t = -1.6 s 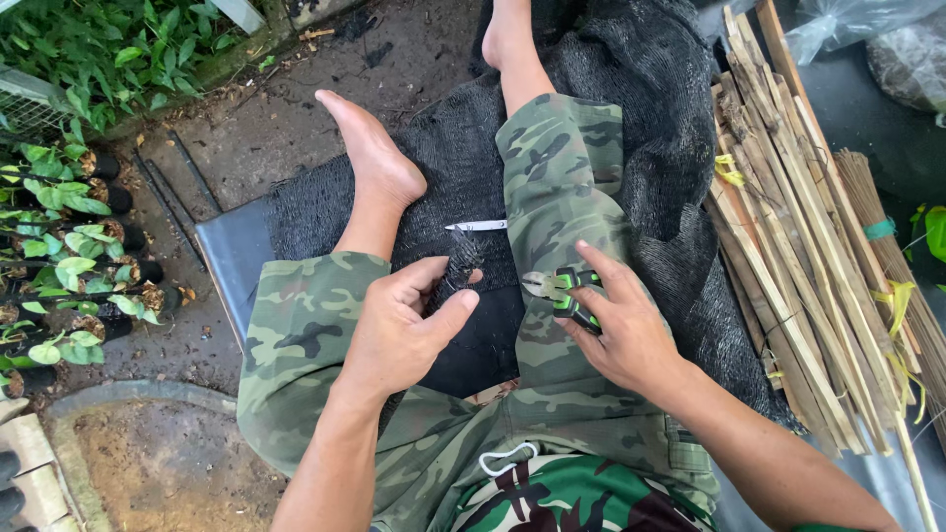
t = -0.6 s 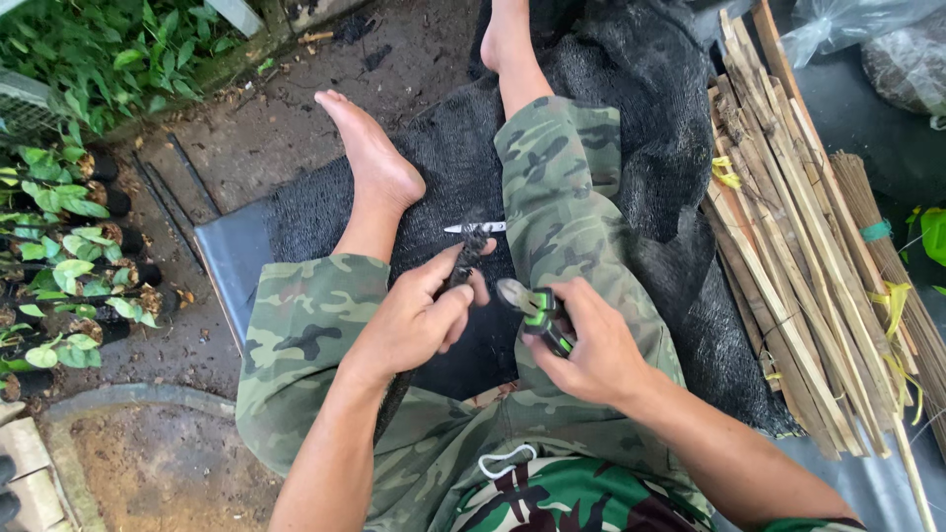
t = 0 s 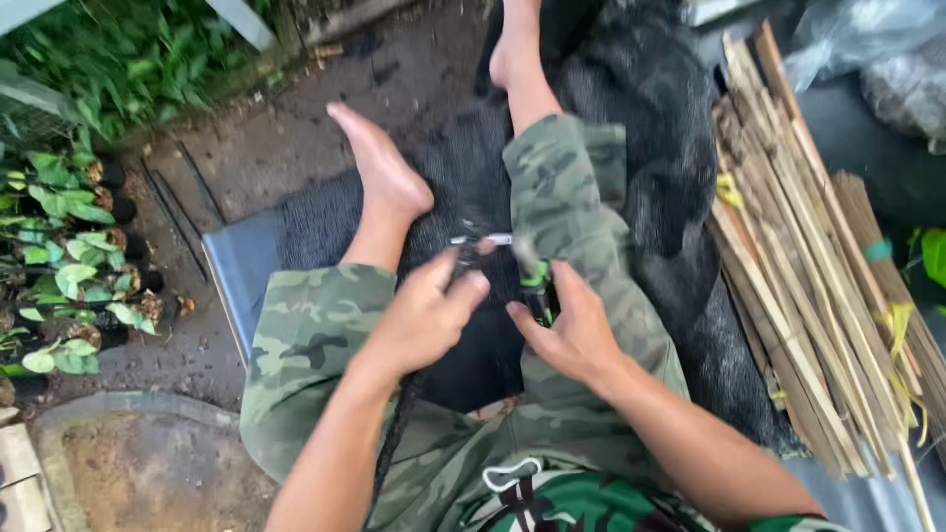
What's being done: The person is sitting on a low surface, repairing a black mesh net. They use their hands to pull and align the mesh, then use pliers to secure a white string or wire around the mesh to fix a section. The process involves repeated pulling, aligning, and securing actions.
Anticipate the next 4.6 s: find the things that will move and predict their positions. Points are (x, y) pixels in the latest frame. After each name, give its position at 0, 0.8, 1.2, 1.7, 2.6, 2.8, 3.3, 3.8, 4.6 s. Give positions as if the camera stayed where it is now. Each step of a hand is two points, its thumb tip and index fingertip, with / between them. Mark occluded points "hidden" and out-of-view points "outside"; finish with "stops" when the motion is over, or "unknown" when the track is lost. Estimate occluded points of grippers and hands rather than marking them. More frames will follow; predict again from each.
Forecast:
rolled black mesh pole: (432, 337) (476, 327) (511, 280) (535, 290) (533, 290) (533, 284) (528, 294) (524, 303) (524, 310)
green and black pliers: (535, 284) (476, 296) stops
left hand: (481, 275)/(494, 239) (452, 184)/(474, 195) (490, 361)/(463, 332) (508, 370)/(500, 379) (493, 358)/(510, 390) (483, 354)/(514, 382) (502, 368)/(515, 369) (508, 370)/(500, 382) (506, 386)/(506, 413)
right hand: (514, 306)/(535, 266) (498, 227)/(474, 256) (562, 176)/(534, 202) (585, 179)/(569, 237) (582, 173)/(557, 221) (588, 179)/(534, 200) (573, 189)/(541, 226) (543, 197)/(542, 251) (542, 191)/(538, 249)

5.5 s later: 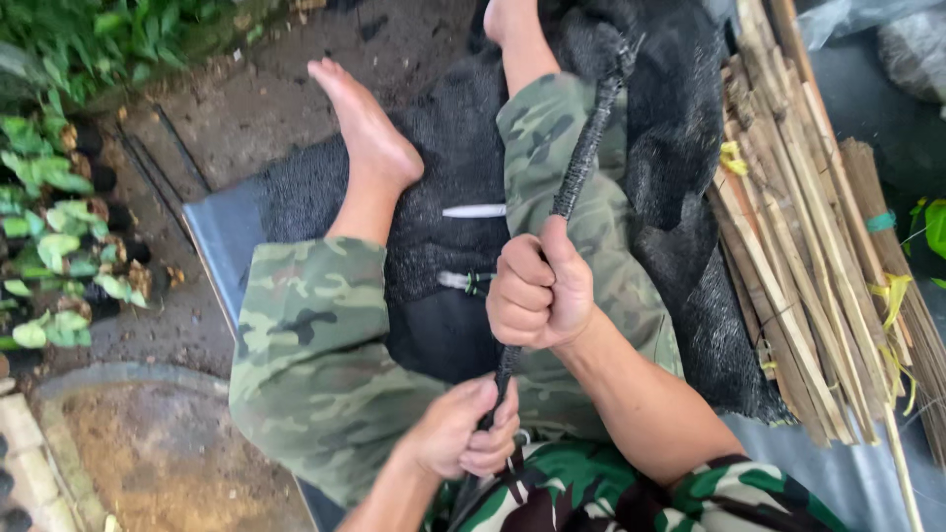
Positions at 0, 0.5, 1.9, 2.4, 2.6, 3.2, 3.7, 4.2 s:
rolled black mesh pole: (528, 303) (511, 303) (511, 312) (505, 303) (512, 303) (497, 309) (499, 276) (519, 266)
left hand: (489, 380)/(500, 412) (492, 348)/(508, 386) (492, 331)/(501, 359) (480, 310)/(521, 327) (497, 302)/(521, 318) (494, 303)/(502, 302) (495, 303)/(506, 304) (510, 300)/(522, 301)
right hand: (548, 218)/(545, 279) (514, 219)/(518, 276) (511, 220)/(517, 274) (517, 219)/(516, 273) (520, 230)/(514, 279) (500, 242)/(500, 271) (566, 254)/(555, 250) (847, 237)/(861, 235)

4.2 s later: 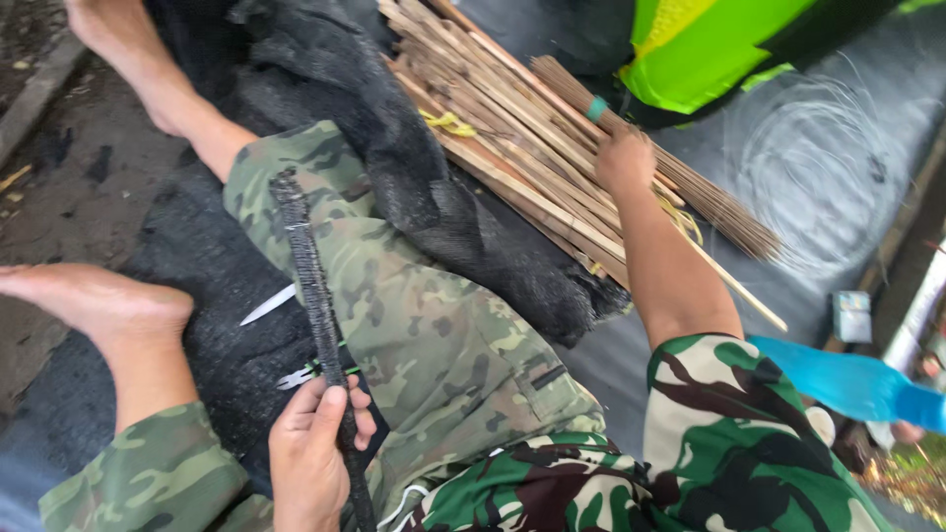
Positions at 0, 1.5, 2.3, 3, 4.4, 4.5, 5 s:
rolled black mesh pole: (328, 347) (321, 388) (310, 386) (303, 394) (289, 401) (288, 401) (269, 402)
thin white wire: (791, 166) (412, 443) (370, 453) (362, 472) (310, 513) (305, 517) (299, 524)
left hand: (335, 387)/(353, 375) (327, 406)/(310, 382) (318, 398)/(302, 375) (295, 391)/(300, 378) (286, 388)/(277, 379) (285, 388)/(278, 379) (269, 395)/(264, 389)
right hand: (607, 137)/(616, 129) (336, 367)/(324, 371) (319, 391)/(321, 381) (313, 387)/(318, 384) (281, 398)/(277, 388) (279, 405)/(272, 393) (277, 407)/(270, 388)

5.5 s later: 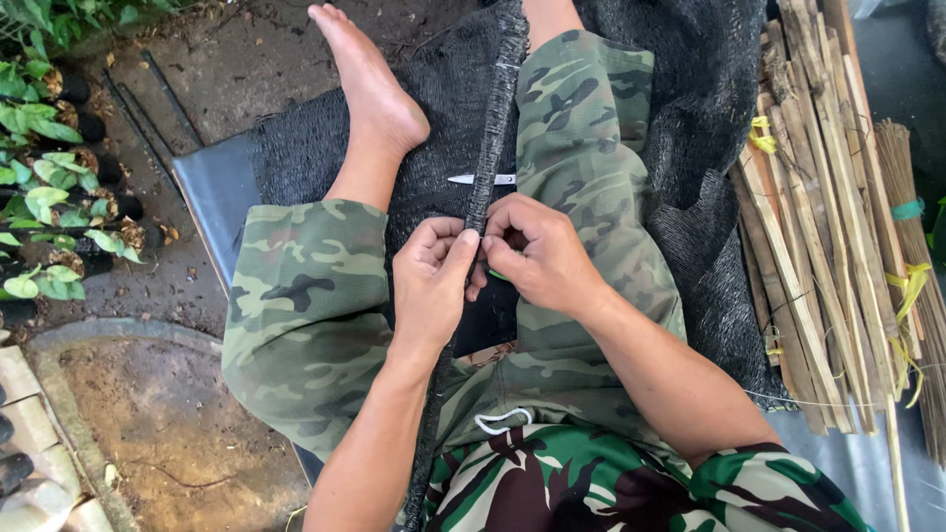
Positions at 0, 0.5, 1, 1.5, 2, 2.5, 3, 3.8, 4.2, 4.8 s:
rolled black mesh pole: (471, 244) (471, 246) (464, 248) (440, 254) (431, 249) (439, 248) (443, 249) stops
green and black pliers: (497, 275) (497, 275) (497, 275) (474, 256) (479, 270) (480, 282) (483, 276) (493, 294) (484, 283) (482, 270)
thin white wire: (650, 340) (649, 339) (648, 339) (615, 324) (611, 323) (611, 314) stops
left hand: (470, 236)/(472, 234) (476, 242)/(475, 244) (469, 245)/(475, 247) (448, 237)/(455, 240) (440, 225)/(446, 231) (449, 222)/(455, 232) (455, 219)/(459, 228) stops
right hand: (488, 242)/(495, 242) (487, 246)/(495, 250) (479, 247)/(484, 252) (479, 300)/(480, 263) (482, 298)/(484, 280) (481, 317)/(471, 300) (485, 313)/(472, 300) (489, 322)/(460, 308) (479, 298)/(471, 300) (475, 285)/(471, 286)

